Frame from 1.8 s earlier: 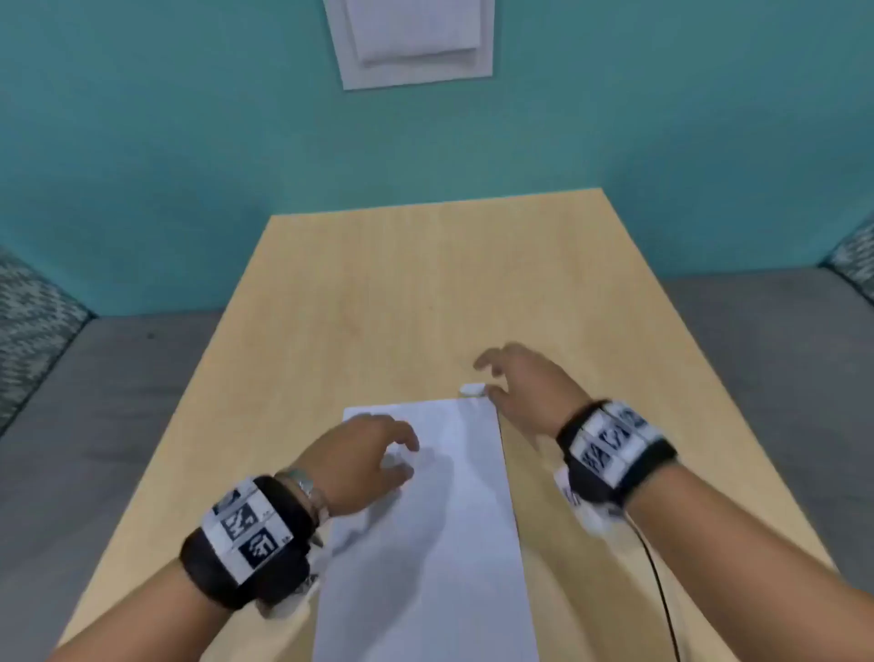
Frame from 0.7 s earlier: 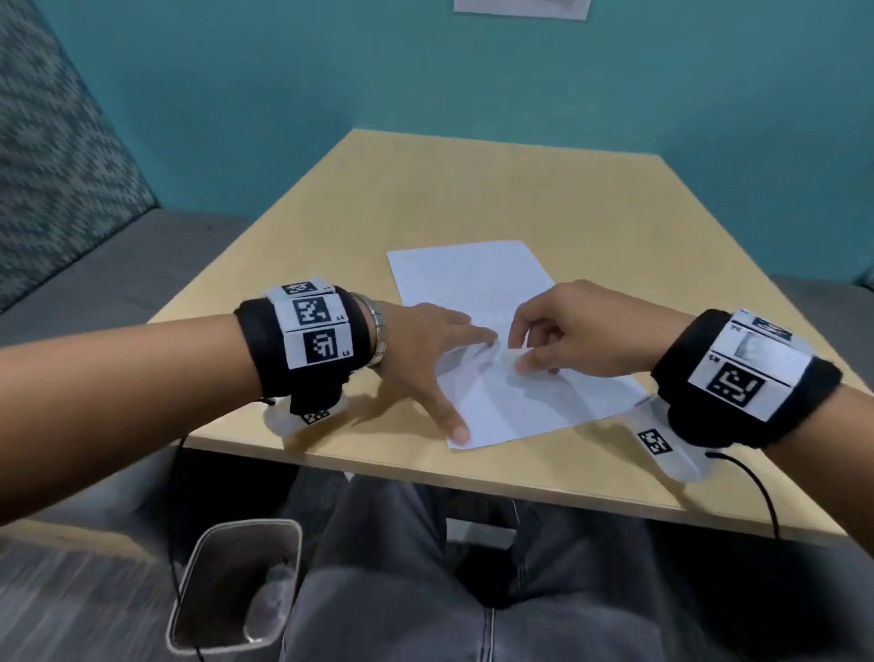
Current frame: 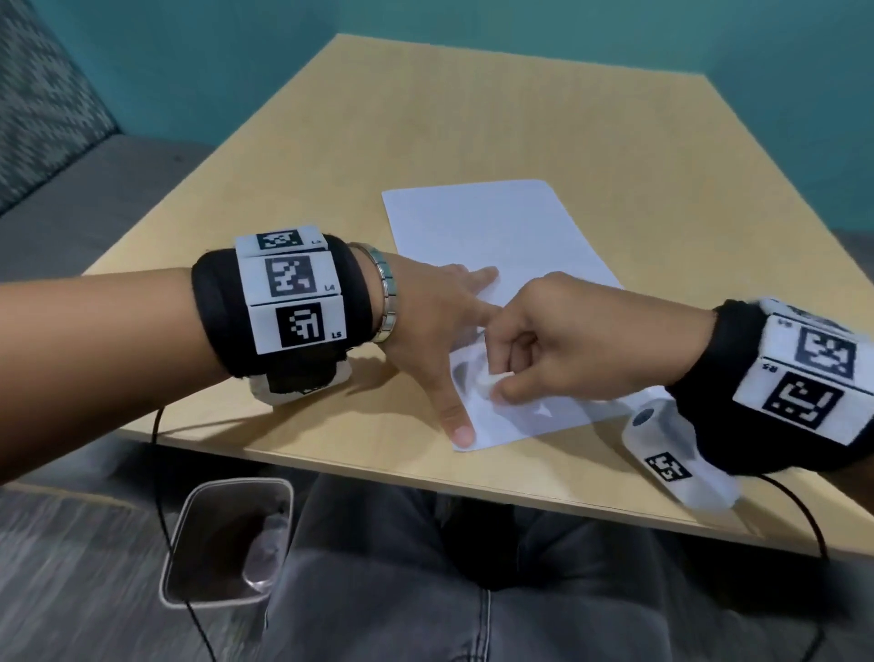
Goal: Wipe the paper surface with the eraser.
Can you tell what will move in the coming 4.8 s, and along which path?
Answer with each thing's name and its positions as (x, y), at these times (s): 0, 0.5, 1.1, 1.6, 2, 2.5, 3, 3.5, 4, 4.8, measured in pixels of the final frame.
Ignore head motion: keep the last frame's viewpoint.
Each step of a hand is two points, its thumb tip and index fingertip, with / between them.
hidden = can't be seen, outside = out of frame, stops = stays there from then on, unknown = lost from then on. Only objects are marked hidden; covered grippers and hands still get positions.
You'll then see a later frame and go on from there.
small white eraser: (493, 384) (501, 398) (524, 373) (523, 392) (536, 354) (519, 350) (560, 324) (581, 334) (545, 376) (559, 381)
left hand: (475, 445)/(528, 342) (476, 446)/(538, 333) (476, 445)/(545, 334) (475, 454)/(544, 337) (478, 455)/(551, 329) (485, 463)/(542, 359) (460, 453)/(550, 317) (524, 411)/(575, 296) (526, 425)/(579, 353) (525, 429)/(583, 341)
right hand: (494, 381)/(507, 378) (504, 393)/(520, 391) (527, 373)/(538, 374) (525, 395)/(540, 393) (537, 370)/(553, 366) (519, 361)/(534, 360) (568, 329)/(583, 334) (590, 344)/(606, 348) (557, 372)/(571, 377) (568, 377)/(582, 382)

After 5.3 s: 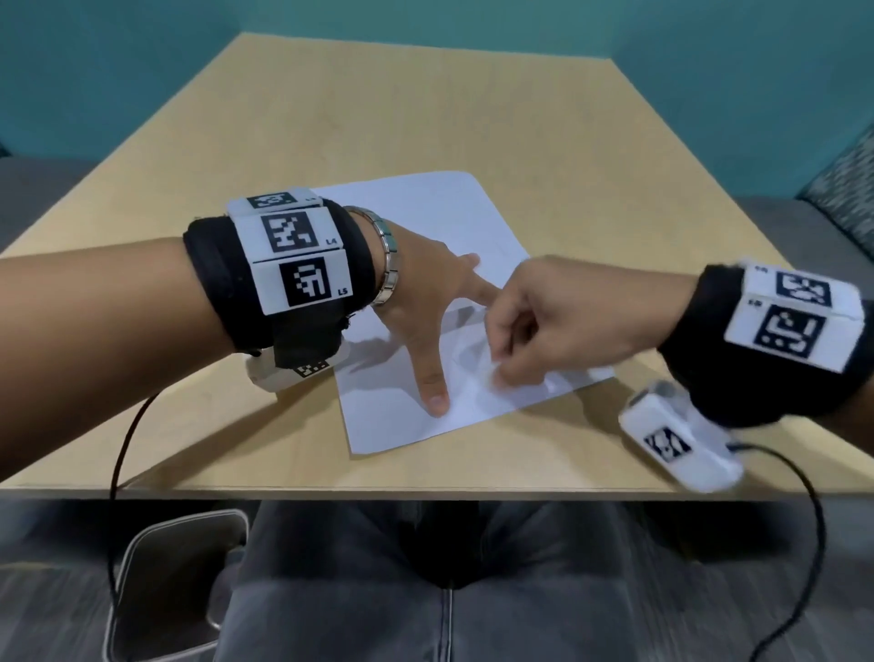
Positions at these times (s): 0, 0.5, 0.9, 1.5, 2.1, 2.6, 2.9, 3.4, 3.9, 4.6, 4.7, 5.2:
small white eraser: (494, 373) (495, 379) (510, 327) (510, 387) (524, 342) (522, 334) (524, 345) (532, 315) (526, 299) (507, 350) (513, 318) (527, 320)
left hand: (449, 422)/(514, 315) (449, 422)/(515, 315) (449, 422)/(519, 304) (449, 428)/(526, 311) (447, 424)/(526, 298) (449, 426)/(523, 306) (444, 422)/(525, 303) (420, 401)/(524, 279) (472, 396)/(532, 280) (516, 416)/(553, 357) (512, 422)/(535, 339) (510, 411)/(542, 307)
right hand: (500, 367)/(513, 369) (500, 375)/(511, 375) (515, 341)/(528, 344) (511, 389)/(530, 384) (524, 352)/(540, 352) (521, 351)/(537, 349) (525, 355)/(541, 351) (531, 317)/(544, 321) (526, 305)/(547, 309) (509, 350)/(528, 351) (514, 329)/(534, 333) (530, 331)/(541, 336)

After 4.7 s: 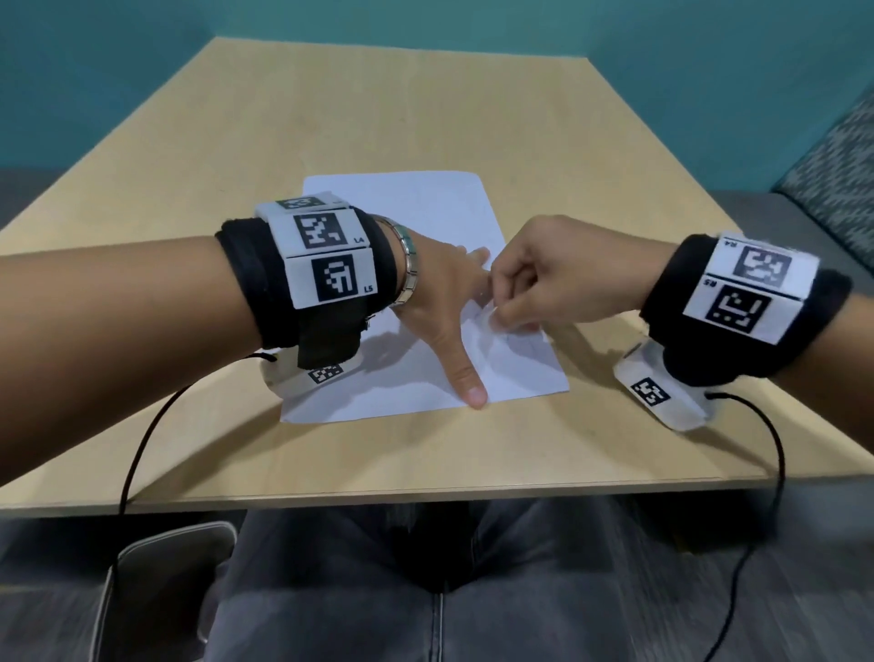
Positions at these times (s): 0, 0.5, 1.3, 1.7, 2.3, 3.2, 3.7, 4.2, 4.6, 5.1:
white sheet of paper: (410, 285) (410, 285) (413, 285) (413, 275) (414, 274) (414, 274) (414, 274) (414, 274) (414, 274) (419, 266)
small white eraser: (492, 315) (505, 317) (517, 321) (503, 346) (491, 343) (500, 371) (517, 356) (521, 357) (521, 335) (518, 299)
left hand: (492, 419)/(516, 336) (491, 408)/(522, 304) (479, 408)/(510, 287) (484, 401)/(526, 291) (476, 404)/(522, 313) (473, 409)/(524, 292) (471, 410)/(519, 299) (471, 414)/(523, 293) (470, 408)/(521, 296) (441, 402)/(522, 282)
right hand: (493, 326)/(513, 330) (509, 328)/(520, 333) (519, 328)/(534, 329) (503, 351)/(522, 352) (489, 351)/(507, 354) (504, 370)/(522, 369) (514, 358)/(533, 356) (517, 364)/(538, 360) (518, 349)/(539, 346) (518, 309)/(529, 313)

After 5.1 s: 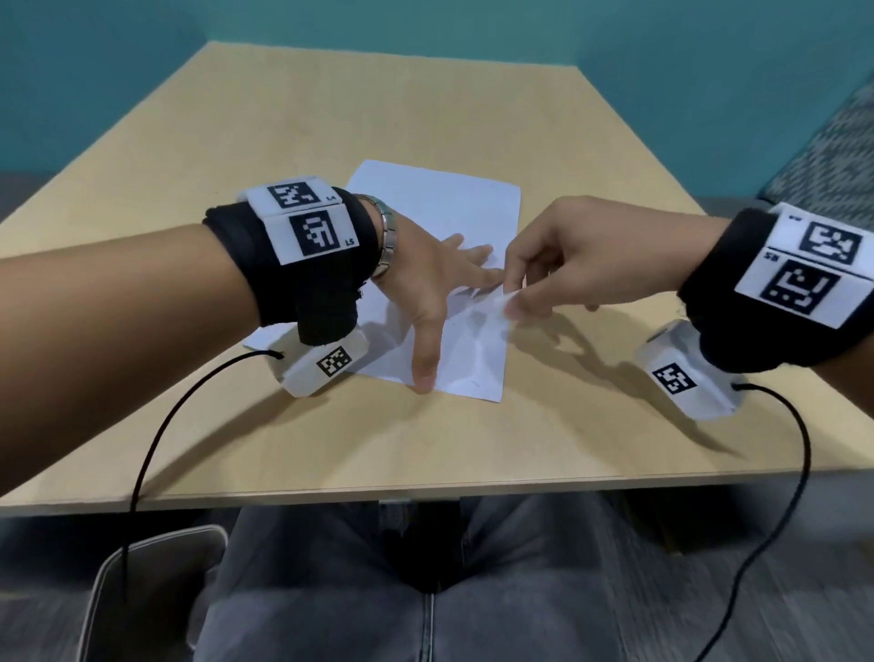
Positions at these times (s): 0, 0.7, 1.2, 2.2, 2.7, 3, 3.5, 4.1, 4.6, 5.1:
white sheet of paper: (411, 268) (408, 268) (408, 268) (416, 260) (451, 289) (465, 295) stops
small white eraser: (508, 299) (479, 335) (479, 342) (504, 312) (539, 262) (484, 255) (404, 295) (389, 291) (411, 299) (422, 296)
left hand: (432, 400)/(513, 284) (475, 408)/(519, 335) unknown
right hand: (508, 309)/(519, 313) (476, 344)/(499, 349) (475, 354)/(498, 355) (498, 321)/(513, 318) (537, 271)/(543, 269) (477, 256)/(502, 265) (403, 298)/(427, 293) (397, 305)/(415, 307) (414, 310)/(433, 311) (426, 311)/(443, 312)

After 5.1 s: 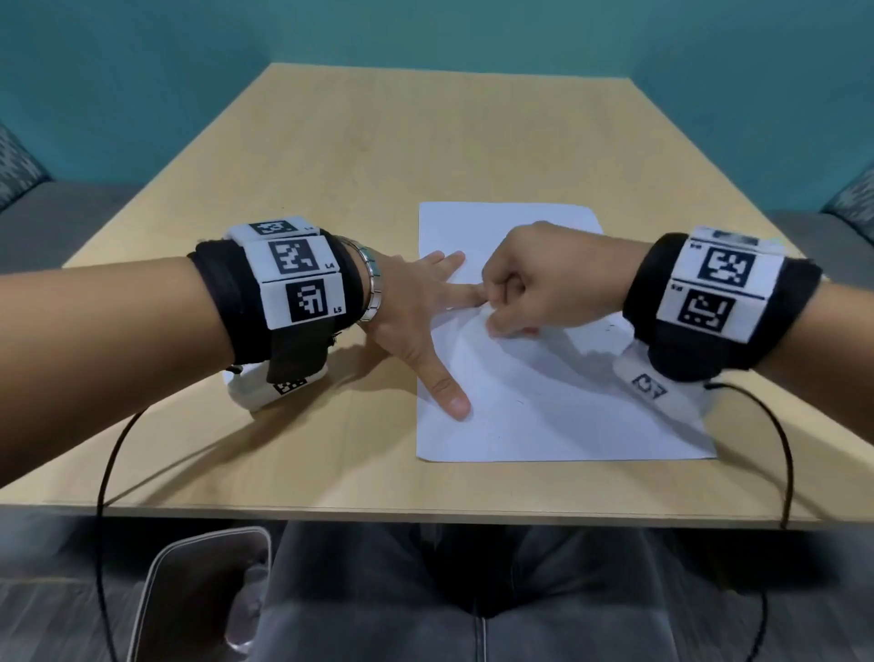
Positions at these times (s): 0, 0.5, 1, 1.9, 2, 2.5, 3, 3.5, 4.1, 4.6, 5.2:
small white eraser: (488, 315) (491, 315) (508, 306) (545, 329) (543, 341) (509, 340) (505, 334) (518, 331) (537, 348) (550, 349) (569, 307)
left hand: (471, 414)/(504, 295) (469, 419)/(504, 297) (467, 423)/(509, 288) (513, 410)/(542, 294) (517, 407)/(548, 296) (517, 409)/(547, 321) (517, 409)/(547, 321) (514, 411)/(544, 317) (507, 414)/(556, 305) (505, 411)/(560, 297) (511, 414)/(566, 291)
right hand: (490, 330)/(508, 332) (497, 328)/(515, 329) (512, 320)/(530, 317) (551, 335)/(572, 336) (550, 341)/(575, 342) (524, 336)/(544, 336) (522, 337)/(540, 339) (529, 335)/(548, 334) (546, 347)/(568, 346) (554, 351)/(580, 349) (568, 324)/(594, 323)

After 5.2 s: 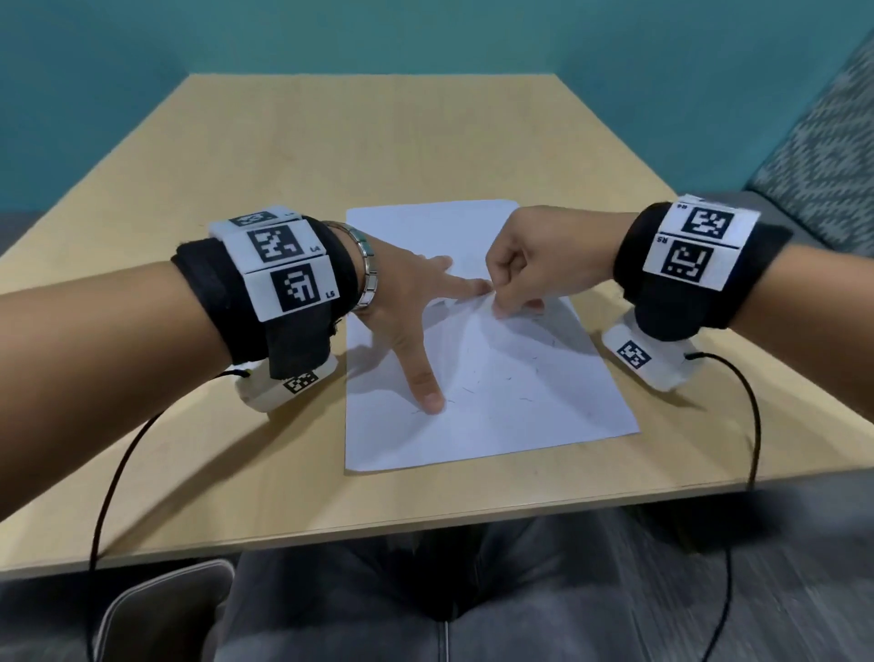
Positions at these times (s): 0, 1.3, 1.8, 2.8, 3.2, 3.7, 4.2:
white sheet of paper: (462, 318) (435, 327) (433, 327) (433, 327) (433, 327) (427, 319) (426, 320)
small white eraser: (493, 302) (515, 308) (490, 342) (507, 357) (512, 312) stops
left hand: (441, 415)/(492, 286) (492, 396)/(507, 265) (494, 407)/(504, 313) (498, 410)/(521, 299) (495, 413)/(527, 304) (473, 417)/(514, 302) (468, 415)/(516, 302)
right hand: (495, 319)/(517, 316) (515, 314)/(532, 314) (502, 332)/(523, 336) (509, 356)/(534, 352) (513, 323)/(533, 323) (511, 319)/(529, 320) (517, 324)/(533, 326)

